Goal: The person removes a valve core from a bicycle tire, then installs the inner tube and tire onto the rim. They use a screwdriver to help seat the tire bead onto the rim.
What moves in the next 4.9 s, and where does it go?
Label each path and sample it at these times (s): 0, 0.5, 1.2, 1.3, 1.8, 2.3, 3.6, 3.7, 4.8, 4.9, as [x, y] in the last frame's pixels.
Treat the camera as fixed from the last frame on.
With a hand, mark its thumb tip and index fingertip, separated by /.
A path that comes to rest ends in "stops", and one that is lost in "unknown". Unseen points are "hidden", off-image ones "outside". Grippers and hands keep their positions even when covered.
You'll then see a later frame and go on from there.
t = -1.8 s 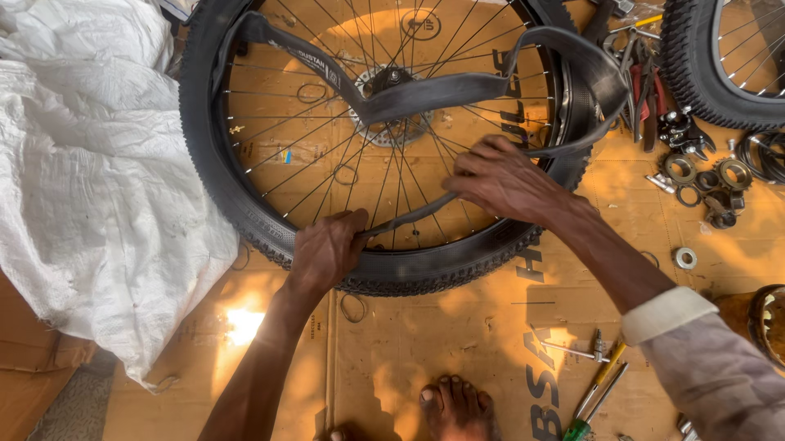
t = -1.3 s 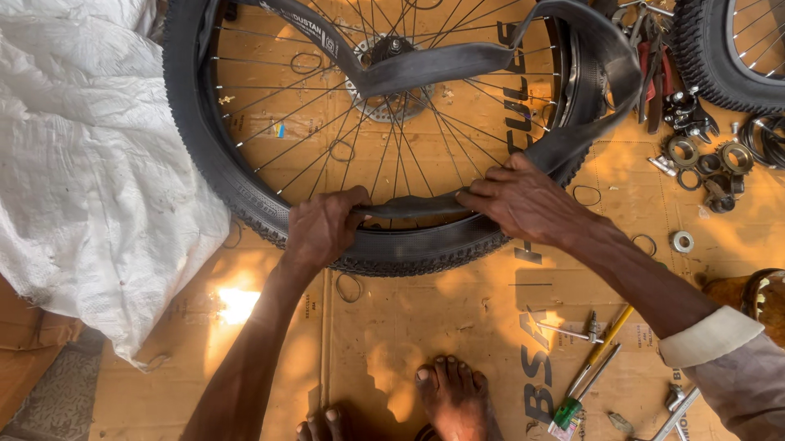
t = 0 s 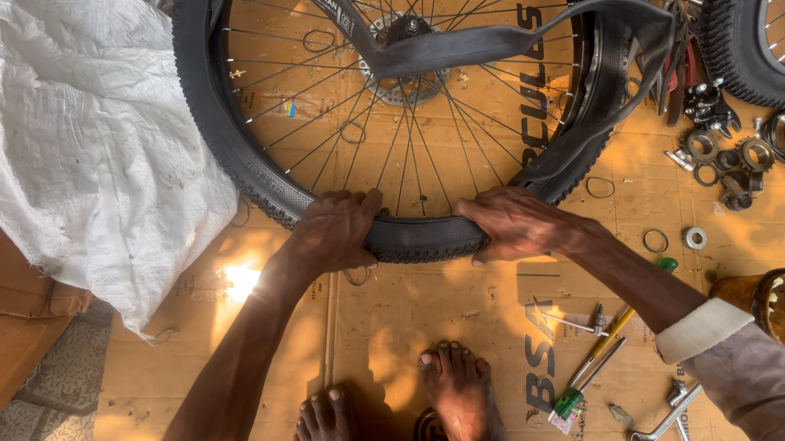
black rubber inner tube: [503, 42] [510, 40] [468, 101] [468, 75] [610, 32] [622, 86] [591, 91] [585, 87] [583, 98] [588, 81]
left hand: [370, 265]/[367, 214] [367, 268]/[371, 232] [417, 233]/[410, 211] [414, 224]/[408, 217] [413, 225]/[409, 213] [380, 223]/[379, 212] [373, 257]/[373, 216] [370, 255]/[374, 217] [323, 233]/[342, 205] [295, 247]/[314, 196]
right hand: [477, 264]/[470, 225] [476, 266]/[467, 237] [509, 124]/[493, 112] [548, 108]/[502, 75] [601, 77]/[612, 44] [535, 174]/[512, 167] [474, 268]/[457, 225] [476, 266]/[459, 226] [533, 151]/[526, 141] [538, 136]/[532, 127]

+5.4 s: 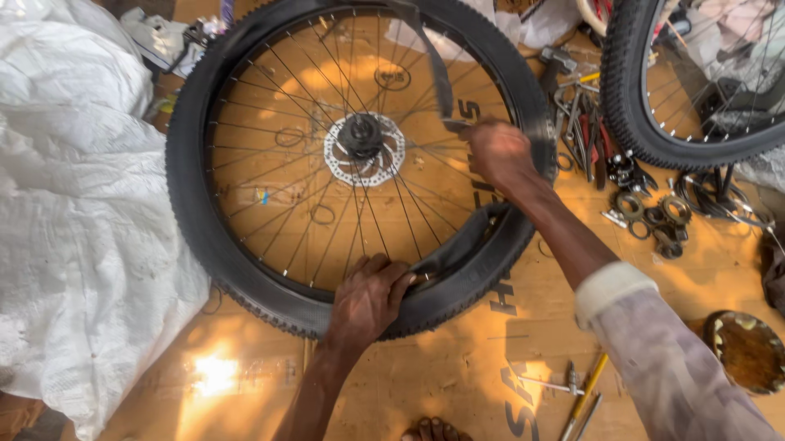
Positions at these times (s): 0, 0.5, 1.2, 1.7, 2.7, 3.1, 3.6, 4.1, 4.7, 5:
black rubber inner tube: [464, 127] [509, 148] [499, 172] [483, 171] [466, 168] [491, 172] [493, 162] [492, 159] [489, 189] [486, 210]
left hand: [412, 276]/[405, 274] [387, 293]/[375, 283] [363, 352]/[359, 287] [357, 334]/[363, 311] [336, 356]/[330, 302] [389, 346]/[376, 283] [389, 332]/[380, 297] [389, 339]/[384, 311] [314, 353]/[323, 285] [344, 353]/[334, 282]
right hand: [461, 134]/[459, 130] [451, 229]/[441, 203] [490, 307]/[454, 270] [481, 298]/[469, 283] [408, 245]/[412, 223] [467, 301]/[445, 252] [486, 310]/[448, 273] [486, 303]/[462, 272] [392, 346]/[372, 294] [391, 282]/[401, 251]

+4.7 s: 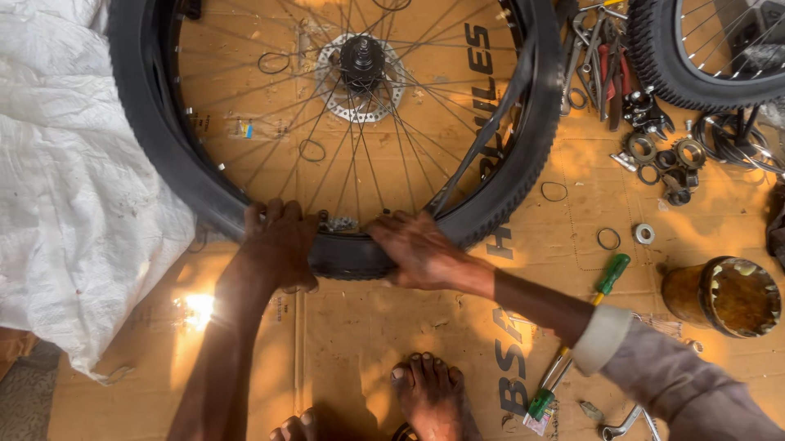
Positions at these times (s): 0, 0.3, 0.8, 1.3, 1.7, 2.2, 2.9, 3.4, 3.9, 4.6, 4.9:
black rubber inner tube: [493, 123] [489, 146] [495, 160] [503, 146] [508, 143] [497, 174] [473, 199] [464, 212] [494, 180] hidden hidden
left hand: [307, 291]/[316, 223] [338, 290]/[327, 221] [348, 278]/[341, 230] [347, 297]/[344, 252] [348, 299]/[344, 254] [385, 290]/[376, 230] [391, 283]/[373, 234] [342, 301]/[336, 238] [348, 300]/[340, 253] [348, 299]/[343, 245] [350, 301]/[343, 244]
right hand: [386, 285]/[366, 234] [385, 220]/[397, 190] [468, 270]/[424, 214] [466, 262]/[437, 227] [461, 267]/[430, 227] [449, 272]/[423, 239] [397, 293]/[385, 240] [450, 274]/[415, 219] [453, 279]/[422, 231] [469, 276]/[436, 221] [514, 235]/[498, 198]

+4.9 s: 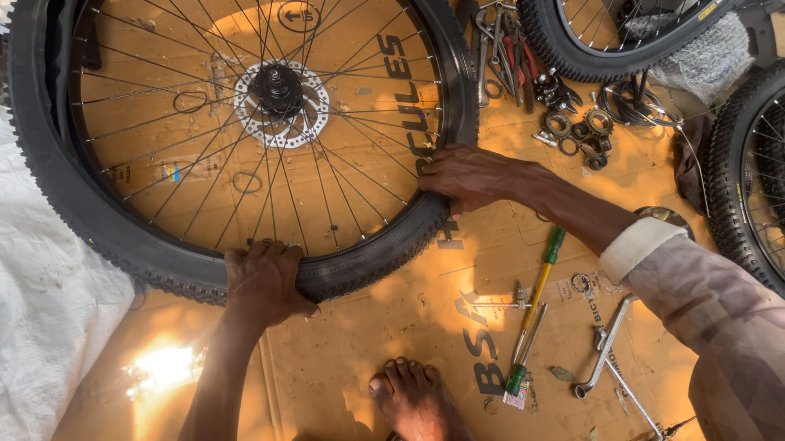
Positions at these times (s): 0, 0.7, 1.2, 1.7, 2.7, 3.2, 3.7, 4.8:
left hand: [315, 319]/[298, 265] [312, 318]/[296, 263] [397, 270]/[358, 212] [304, 304]/[288, 246] [390, 243]/[353, 199] [262, 298]/[258, 257] [270, 307]/[270, 259] [311, 304]/[303, 256]
right hand: [459, 223]/[438, 191] [380, 293]/[379, 248] [399, 262]/[389, 211] [363, 290]/[356, 257] [379, 243]/[371, 219] [389, 274]/[368, 247] [392, 275]/[361, 253] [383, 285]/[365, 249]

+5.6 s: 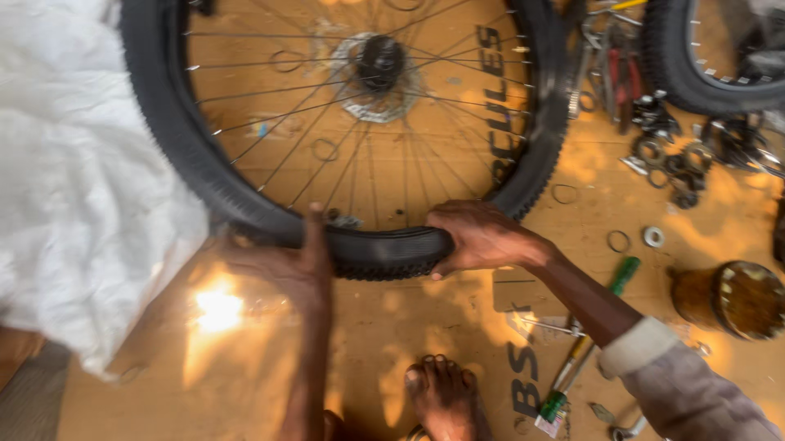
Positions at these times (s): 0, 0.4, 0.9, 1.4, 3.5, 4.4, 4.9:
left hand: [314, 203]/[228, 220] [310, 217]/[277, 216] [304, 211]/[267, 208] [284, 205]/[259, 196] [246, 189]/[233, 183] [227, 167]/[203, 157] [215, 167]/[203, 155]
right hand: [437, 283]/[438, 236] [412, 263]/[415, 248] [388, 242]/[401, 240] [367, 256]/[364, 243] [331, 261]/[320, 227] [423, 285]/[415, 229] [394, 294]/[396, 239]

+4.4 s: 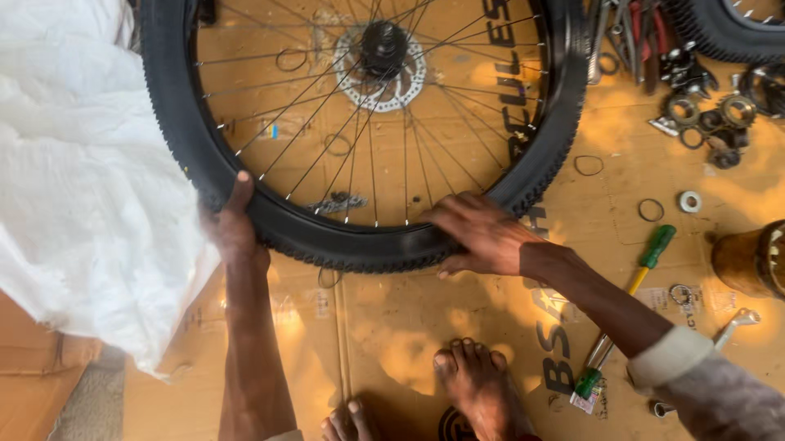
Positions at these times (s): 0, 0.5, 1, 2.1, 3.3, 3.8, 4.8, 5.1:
left hand: [247, 173]/[223, 166] [236, 174]/[223, 163] [234, 164]/[227, 160] [197, 97]/[153, 107] [280, 203]/[250, 224] [341, 213]/[298, 230] [316, 206]/[285, 219] [311, 200]/[281, 212]
right hand: [446, 270]/[434, 215] [418, 281]/[415, 227] [409, 248]/[398, 228] [433, 246]/[424, 229] [396, 240]/[407, 222] [399, 236]/[392, 228] [367, 244]/[366, 237] [363, 240]/[364, 222]

